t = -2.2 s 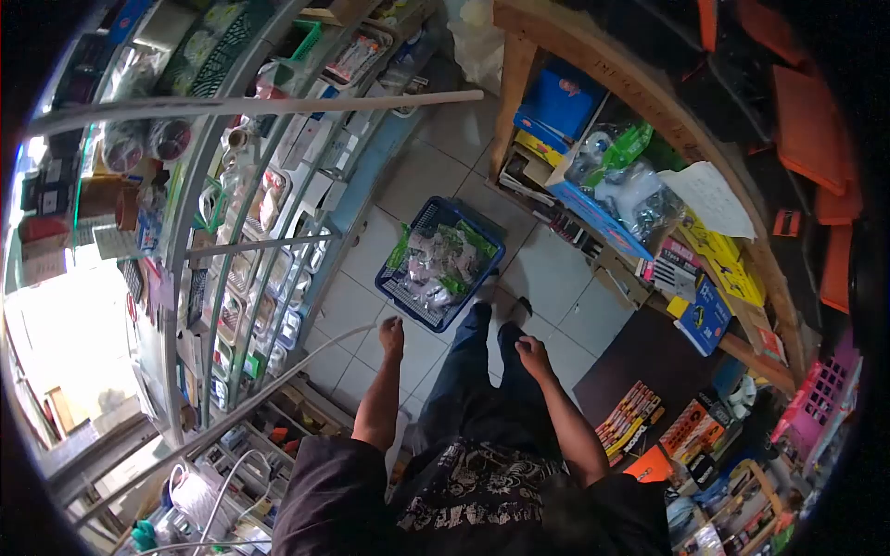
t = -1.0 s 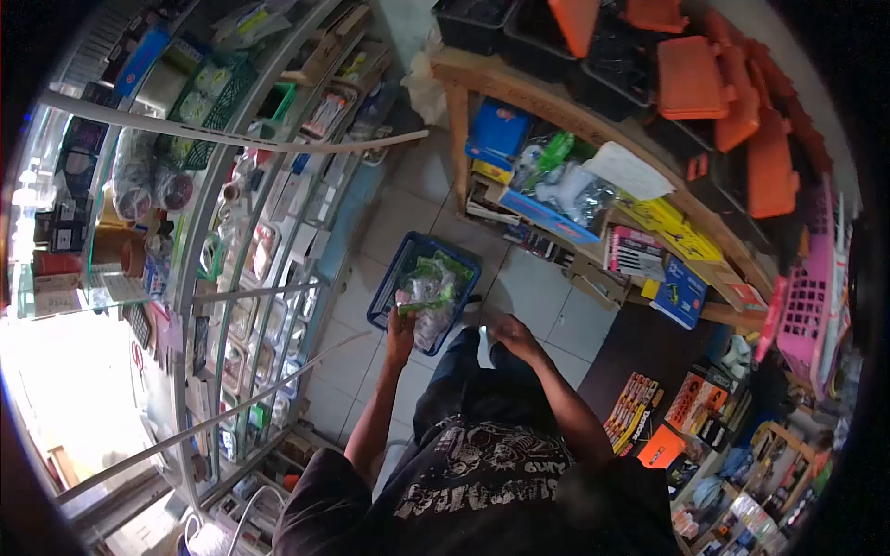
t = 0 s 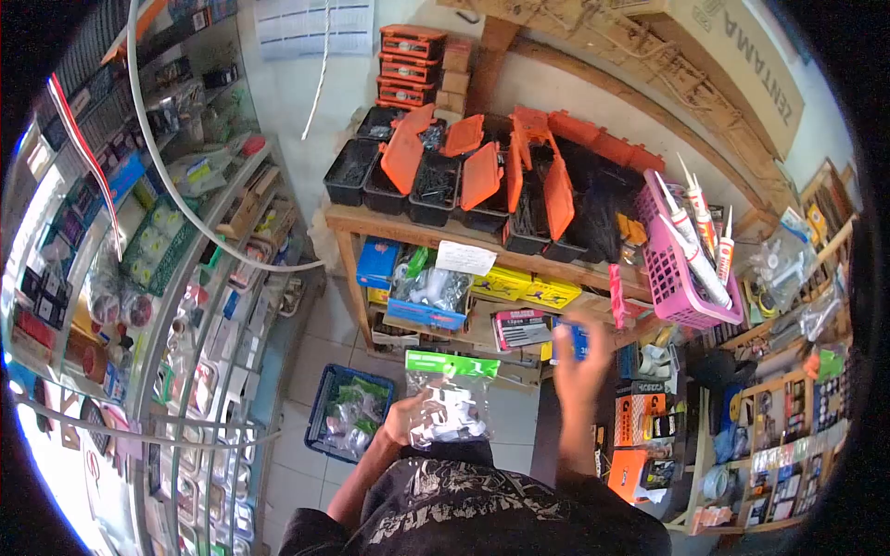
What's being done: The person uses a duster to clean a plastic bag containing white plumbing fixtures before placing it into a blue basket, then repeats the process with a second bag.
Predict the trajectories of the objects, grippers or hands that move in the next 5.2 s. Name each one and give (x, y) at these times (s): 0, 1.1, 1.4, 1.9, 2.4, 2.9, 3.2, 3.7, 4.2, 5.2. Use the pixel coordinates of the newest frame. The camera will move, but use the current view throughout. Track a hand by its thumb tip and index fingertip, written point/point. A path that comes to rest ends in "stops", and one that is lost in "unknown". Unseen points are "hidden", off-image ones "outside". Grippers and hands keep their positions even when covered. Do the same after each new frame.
clear bag of white faucet fittings with green header: (449, 399) (366, 294) (363, 296) (380, 343) (390, 390) (397, 400) (375, 367) (348, 344) (346, 336) (402, 359)
black feather duster with pink handle: (599, 222) (397, 354) (395, 360) (395, 346) (416, 347) (403, 354) (395, 350) (389, 332) (391, 320) (324, 327)
left hand: (421, 395)/(434, 383) (331, 317)/(359, 306) (332, 311)/(362, 294) (345, 329)/(375, 324) (349, 353)/(382, 365) (372, 363)/(394, 381) (345, 331)/(371, 330) (313, 335)/(340, 318) (309, 337)/(342, 318) (413, 389)/(405, 360)
right hand: (559, 325)/(574, 315) (477, 422)/(472, 401) (480, 420)/(473, 398) (491, 405)/(483, 386) (513, 389)/(502, 376) (500, 396)/(488, 388) (480, 409)/(471, 392) (469, 406)/(459, 385) (466, 392)/(457, 383) (399, 411)/(405, 384)

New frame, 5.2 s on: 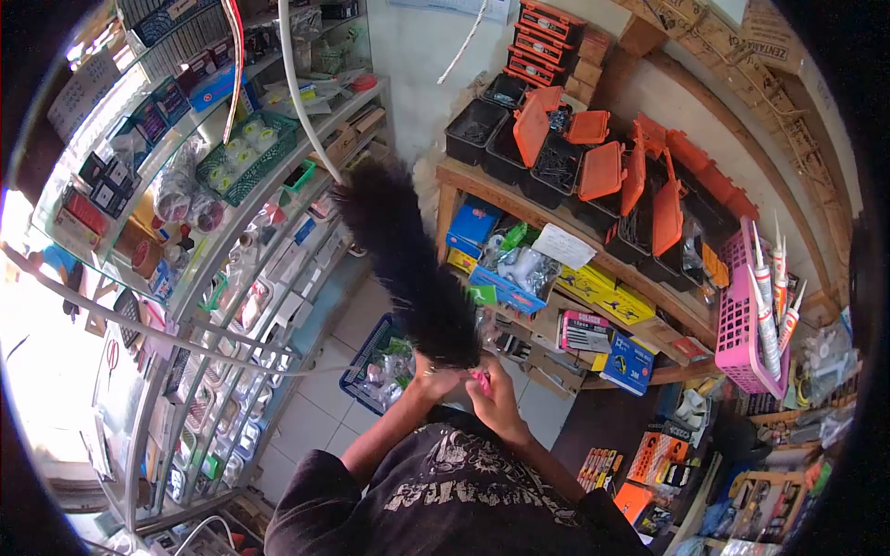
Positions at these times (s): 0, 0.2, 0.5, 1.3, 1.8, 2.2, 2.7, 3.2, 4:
clear bag of white faucet fittings with green header: (476, 328) (428, 331) (447, 361) (447, 372) (477, 393) (474, 391) (450, 389) (453, 378) (412, 294)
black feather duster with pink handle: (414, 275) (446, 276) (471, 327) (483, 326) (441, 278) (447, 257) (453, 337) (451, 325) (425, 313)
left hand: (478, 361)/(479, 330) (411, 320)/(441, 306) (414, 324)/(432, 328) (438, 344)/(454, 353) (467, 370)/(476, 380) (462, 373)/(471, 385) (430, 350)/(445, 350) (417, 321)/(442, 332) (409, 304)/(427, 289)
right hand: (463, 380)/(476, 354) (503, 377)/(500, 368) (546, 386)/(543, 376) (560, 371)/(562, 367) (500, 366)/(510, 340) (506, 346)/(526, 347) (534, 373)/(544, 382) (532, 367)/(537, 374) (479, 395)/(477, 372)

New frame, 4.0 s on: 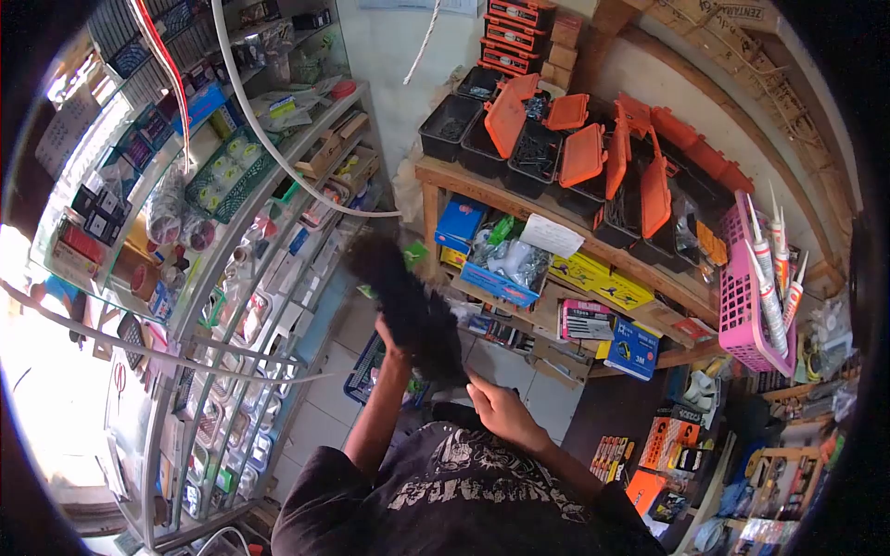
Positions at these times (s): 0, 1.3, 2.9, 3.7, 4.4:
clear bag of white faucet fittings with green header: (400, 296) (383, 299) (406, 289) (417, 315) (482, 332)
black feather duster with pink handle: (413, 314) (423, 318) (531, 272) (678, 213) (676, 216)
left hand: (399, 306)/(415, 290) (366, 292)/(382, 279) (374, 298)/(391, 284) (376, 310)/(405, 298) (459, 298)/(489, 307)
right hand: (473, 393)/(470, 370) (493, 397)/(487, 375) (557, 389)/(558, 394) (684, 270)/(678, 258) (510, 347)/(506, 334)

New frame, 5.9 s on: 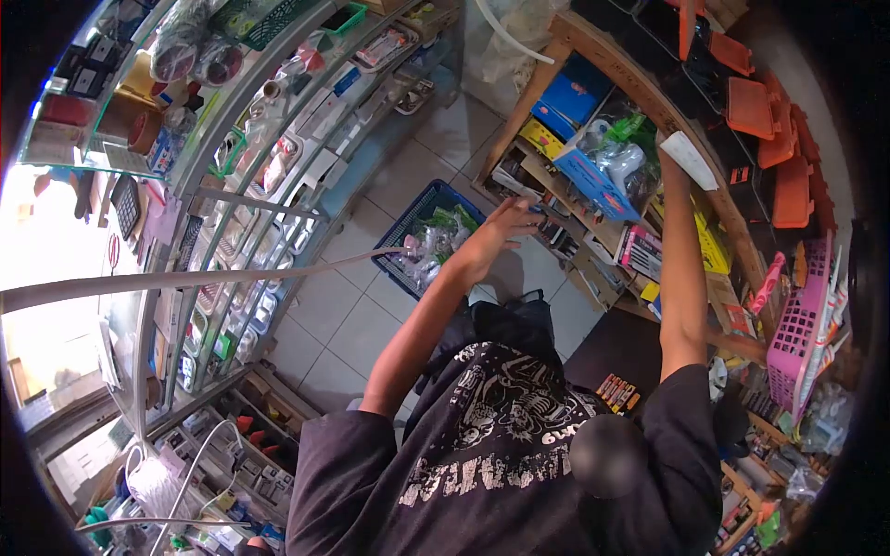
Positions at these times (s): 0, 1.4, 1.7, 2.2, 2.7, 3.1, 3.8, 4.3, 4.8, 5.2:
clear bag of white faucet fittings with green header: hidden (425, 268) (425, 268) (431, 259) (456, 266) (507, 255) (517, 235) (523, 202) (502, 174) (499, 209)
left hand: (522, 202)/(532, 203) (412, 273)/(415, 277) (421, 272)/(412, 269) (431, 268)/(428, 260) (440, 260)/(439, 252) (481, 227)/(477, 225) (450, 208)/(442, 206) (443, 163)/(434, 159) (405, 139)/(407, 144) (438, 215)/(483, 163)
right hand: (665, 128)/(675, 124) (573, 244)/(576, 233) (476, 299)/(476, 297) (499, 298)/(501, 297) (494, 262)/(487, 261) (537, 230)/(538, 253) (565, 194)/(547, 194) (583, 157)/(569, 172) (590, 115)/(576, 144) (565, 131)/(560, 166)

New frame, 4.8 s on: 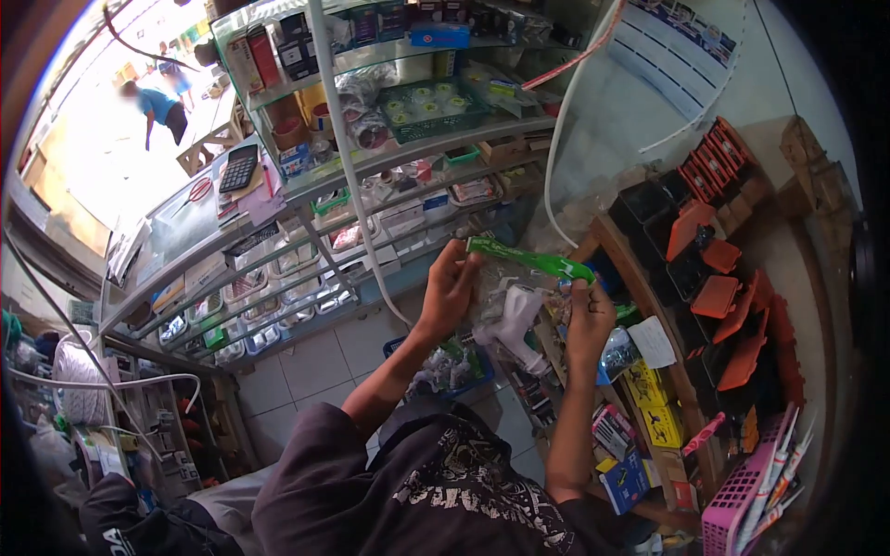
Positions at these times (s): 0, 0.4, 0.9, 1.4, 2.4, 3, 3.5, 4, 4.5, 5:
clear bag of white faucet fittings with green header: (520, 303) (509, 326) (508, 344) (498, 320) (484, 283) (494, 287) (482, 363) (476, 356) (448, 274) (429, 213)
black feather duster with pink handle: hidden (756, 374) (756, 374) (751, 390) (498, 311) (472, 295) (502, 292) (499, 289) (494, 286) (460, 286)
left hand: (479, 257)/(478, 261) (477, 306)/(512, 293) (487, 325)/(510, 324) (475, 296)/(505, 301) (445, 269)/(483, 269) (441, 275)/(476, 271) (463, 306)/(485, 315) (440, 284)/(472, 307) (405, 251)/(449, 247) (380, 217)/(424, 203)
right hand: (579, 278)/(568, 295) (564, 286)/(555, 307) (640, 377)/(645, 364) (715, 412)/(723, 412) (518, 418)/(524, 400) (501, 396)/(498, 387) (552, 371)/(558, 386) (562, 363)/(570, 381) (526, 379)/(528, 398) (521, 370)/(521, 389)

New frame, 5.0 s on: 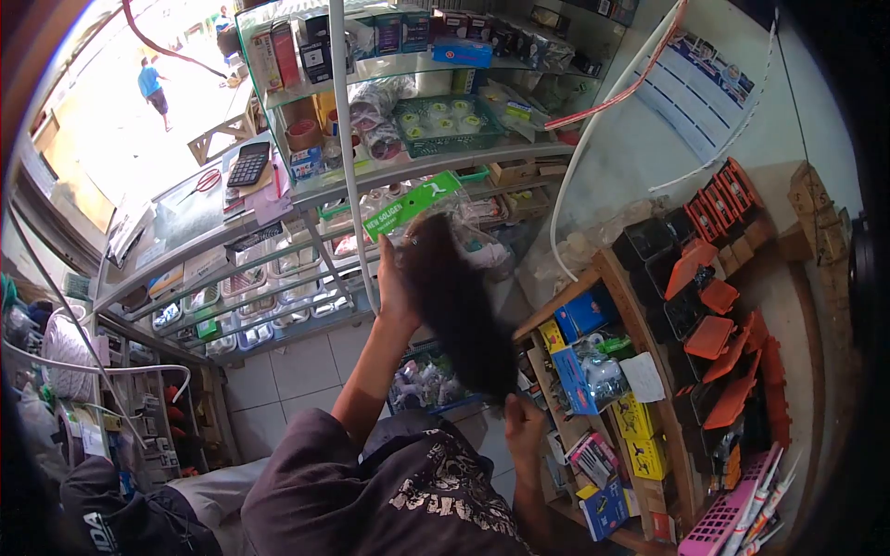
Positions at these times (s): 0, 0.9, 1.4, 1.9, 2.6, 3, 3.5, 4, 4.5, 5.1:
clear bag of white faucet fittings with green header: (435, 234) (444, 266) (434, 275) (427, 267) (494, 347) (495, 340) (495, 333) (478, 313) (462, 303) (446, 307)
black feather duster with pink handle: (460, 311) (495, 290) (485, 300) (484, 317) (632, 355) (458, 345) (446, 339) (470, 333) (463, 335) (498, 334)
left hand: (387, 234)/(432, 223) (411, 249)/(448, 239) (396, 254)/(441, 245) (380, 251)/(427, 241) (465, 328)/(492, 336) (489, 399)/(502, 371) (448, 356)/(465, 341) (448, 287)/(477, 279) (423, 283)/(456, 273) (418, 280)/(459, 276)
right hand: (511, 396)/(510, 414) (509, 385)/(508, 405) (514, 389)/(511, 406) (516, 406)/(513, 424) (503, 390)/(517, 384) (488, 398)/(502, 383) (474, 421)/(488, 402) (487, 425)/(481, 431) (496, 426)/(493, 434) (522, 424)/(519, 439)

